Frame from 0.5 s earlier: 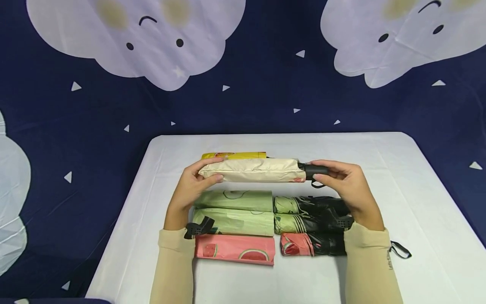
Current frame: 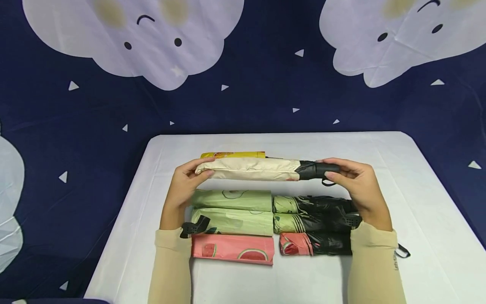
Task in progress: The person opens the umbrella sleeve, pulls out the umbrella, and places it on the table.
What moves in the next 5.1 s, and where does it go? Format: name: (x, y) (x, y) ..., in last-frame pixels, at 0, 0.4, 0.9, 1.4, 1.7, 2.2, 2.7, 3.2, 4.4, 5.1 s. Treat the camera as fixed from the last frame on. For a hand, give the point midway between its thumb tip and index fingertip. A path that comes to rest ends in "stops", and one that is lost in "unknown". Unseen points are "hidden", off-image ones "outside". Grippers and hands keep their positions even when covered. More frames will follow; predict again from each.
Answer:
cream umbrella sleeve: (248, 169) (245, 170) (235, 169) (229, 170) (229, 172) (232, 178) (235, 180) stops
black folded umbrella with coral-red tip: (313, 170) (317, 173) (321, 174) (327, 174) (330, 176) (326, 185) (324, 189) (318, 195) stops
left hand: (214, 166) (209, 167) (200, 165) (196, 165) (198, 168) (203, 173) (209, 179) (202, 175) (218, 159) (218, 155)
right hand: (328, 168) (341, 167) (354, 168) (364, 169) (369, 172) (367, 180) (356, 184) (363, 176) (274, 163) (277, 158)

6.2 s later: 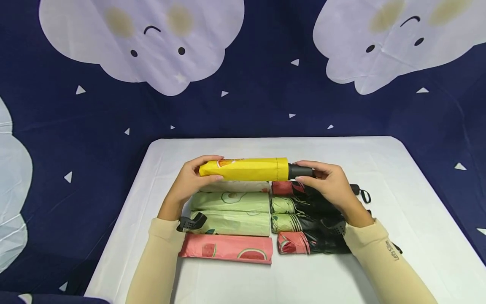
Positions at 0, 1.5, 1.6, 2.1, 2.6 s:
yellow umbrella sleeve: (244, 169) (216, 163) (214, 163) (219, 164) (229, 165)
black folded umbrella with yellow tip: (300, 171) (306, 163) (308, 164) (319, 169) (316, 173)
left hand: (222, 168) (197, 159) (194, 159) (202, 161) (214, 165)
right hand: (299, 171) (343, 163) (347, 163) (356, 168) (349, 171)

